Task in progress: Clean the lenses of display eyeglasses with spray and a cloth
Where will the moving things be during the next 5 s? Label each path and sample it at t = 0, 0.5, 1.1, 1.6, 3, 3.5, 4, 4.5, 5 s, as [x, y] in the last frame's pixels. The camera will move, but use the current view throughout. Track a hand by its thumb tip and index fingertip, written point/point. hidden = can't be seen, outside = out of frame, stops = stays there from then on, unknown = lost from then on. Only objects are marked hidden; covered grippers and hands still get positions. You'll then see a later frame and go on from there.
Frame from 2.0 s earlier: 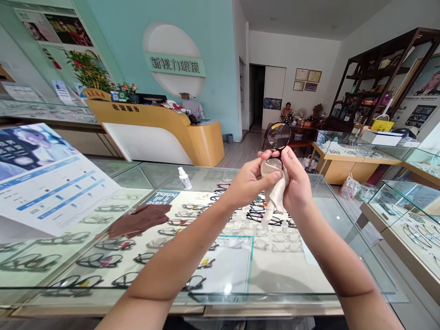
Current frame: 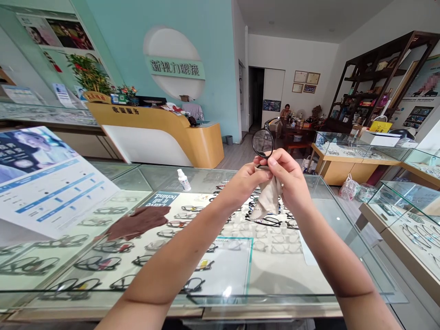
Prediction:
black round-frame eyeglasses: [264, 156] [273, 154] [271, 149] [293, 146] [279, 173] [279, 177] [265, 149] [260, 142] [263, 140]
beige cleaning cloth: [267, 198] [271, 191] [265, 192] [256, 173] [241, 174] [239, 175] [222, 167] [225, 167] [235, 169]
left hand: [278, 175]/[265, 176] [284, 181]/[276, 175] [275, 161]/[273, 165] [257, 159]/[252, 167] [273, 177]/[256, 147] [272, 182]/[256, 149] [257, 163]/[223, 132] [251, 151]/[219, 131] [253, 150]/[227, 134]
right hand: [267, 157]/[270, 168] [277, 150]/[278, 159] [272, 152]/[276, 163] [299, 136]/[293, 149] [278, 167]/[283, 181] [278, 173]/[286, 187] [292, 162]/[297, 140] [282, 158]/[294, 136] [284, 155]/[297, 136]

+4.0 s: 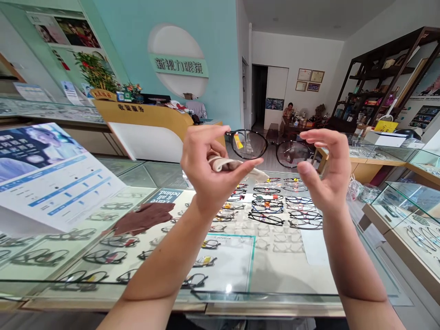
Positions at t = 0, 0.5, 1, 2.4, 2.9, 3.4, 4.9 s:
black round-frame eyeglasses: [271, 148] [266, 140] stops
beige cleaning cloth: [227, 165] [230, 165] [240, 168] stops
left hand: [262, 161]/[228, 130] [256, 149]/[224, 128] [258, 148]/[232, 132] stops
right hand: [298, 161]/[303, 139] [287, 157]/[300, 135] [290, 154]/[303, 134] [286, 153]/[298, 137] [283, 153]/[293, 139] stops

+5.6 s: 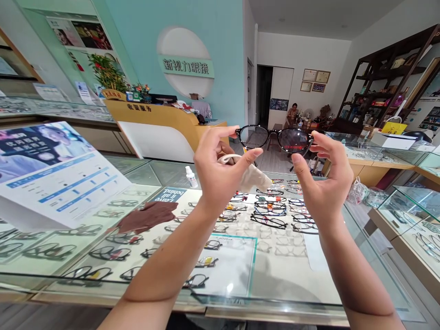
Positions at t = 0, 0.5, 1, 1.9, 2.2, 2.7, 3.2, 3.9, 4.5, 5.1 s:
left hand: [262, 150]/[240, 131] [261, 149]/[238, 129] [262, 149]/[238, 130] [261, 147]/[238, 130] [262, 146]/[241, 130] [263, 156]/[233, 129] [264, 159]/[233, 128] [260, 151]/[239, 126] [260, 152]/[238, 122] [259, 152]/[235, 121]
right hand: [295, 156]/[307, 134] [294, 156]/[306, 134] [294, 156]/[304, 136] [295, 155]/[305, 137] [298, 156]/[306, 137] [297, 154]/[302, 136] [298, 155]/[303, 135] [301, 159]/[304, 133] [298, 163]/[305, 129] [291, 167]/[298, 130]

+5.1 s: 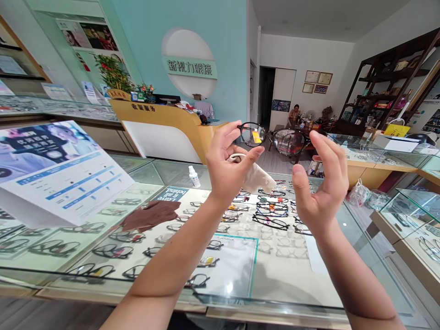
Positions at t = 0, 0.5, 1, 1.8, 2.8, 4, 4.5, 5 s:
black round-frame eyeglasses: [271, 138] [273, 141] [280, 144] [280, 145] [277, 143] [306, 159] [301, 190] [301, 192]
beige cleaning cloth: [254, 175] [255, 173] [258, 175] [260, 182] [263, 189] [254, 210] [243, 215] [245, 217]
left hand: [263, 153]/[240, 122] [265, 155]/[236, 123] [271, 158]/[243, 126] [270, 160]/[243, 127] [268, 147]/[240, 136] [279, 165]/[277, 175] [257, 184]/[253, 190] [261, 190]/[256, 194]
right hand: [295, 169]/[302, 132] [310, 152]/[305, 136] [315, 144]/[306, 138] [316, 144]/[305, 140] [315, 143]/[304, 147] [297, 164]/[298, 162] [309, 194]/[310, 193] [309, 194]/[305, 195]

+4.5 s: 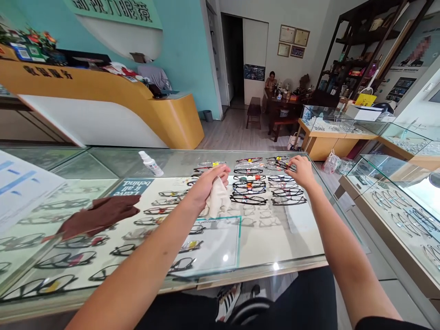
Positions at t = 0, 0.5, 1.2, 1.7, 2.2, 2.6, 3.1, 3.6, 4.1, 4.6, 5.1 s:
beige cleaning cloth: [218, 197] [220, 199] [221, 199] [219, 202] [243, 171] [253, 158] [254, 159] [253, 155] [226, 201] [226, 205] [226, 206]
thin-frame eyeglasses: [277, 159] [277, 159] [277, 159] [277, 159] [277, 159] [277, 159] [280, 160] [284, 159] [239, 170] [239, 174] [244, 176]
left hand: [229, 163]/[226, 170] [234, 169]/[231, 174] [236, 170]/[232, 176] [235, 174]/[232, 178] [274, 164]/[271, 164] [276, 169]/[273, 165] [276, 168]/[275, 169] [280, 159]/[277, 162] [242, 172]/[230, 177] [239, 177]/[229, 183] [243, 181]/[233, 186]
right hand: [286, 168]/[287, 167] [286, 168]/[282, 169] [288, 163]/[288, 167] [323, 157]/[327, 170] [318, 166]/[321, 164] [316, 166]/[318, 162] [316, 162]/[317, 162] [319, 163]/[325, 168] [319, 161]/[325, 173] [268, 159]/[284, 174] [244, 189]/[255, 200]

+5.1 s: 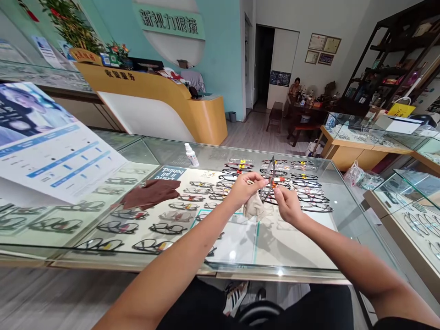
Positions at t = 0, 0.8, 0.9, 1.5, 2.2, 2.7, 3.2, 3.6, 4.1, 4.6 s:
beige cleaning cloth: [254, 204] [251, 196] [251, 196] [255, 202] [258, 200] [260, 207] [257, 205] [253, 201] [258, 208] [233, 182]
thin-frame eyeglasses: [271, 177] [271, 172] [271, 173] [275, 177] [273, 181] [278, 186] [274, 181] [263, 177] [275, 186] [277, 179]
left hand: [273, 182]/[260, 186] [269, 178]/[261, 181] [269, 178]/[262, 182] [277, 184]/[269, 187] [277, 183]/[269, 187] [283, 193]/[275, 194] [278, 186]/[270, 189] [267, 175]/[262, 179] [280, 189]/[274, 193] [229, 148]/[229, 150]
right hand: [272, 189]/[279, 202] [293, 168]/[292, 170] [295, 165]/[296, 168] [272, 184]/[292, 200] [283, 189]/[288, 200] [295, 204]/[291, 207] [276, 195]/[292, 202] [271, 191]/[285, 196] [265, 196]/[274, 203] [289, 180]/[290, 193]

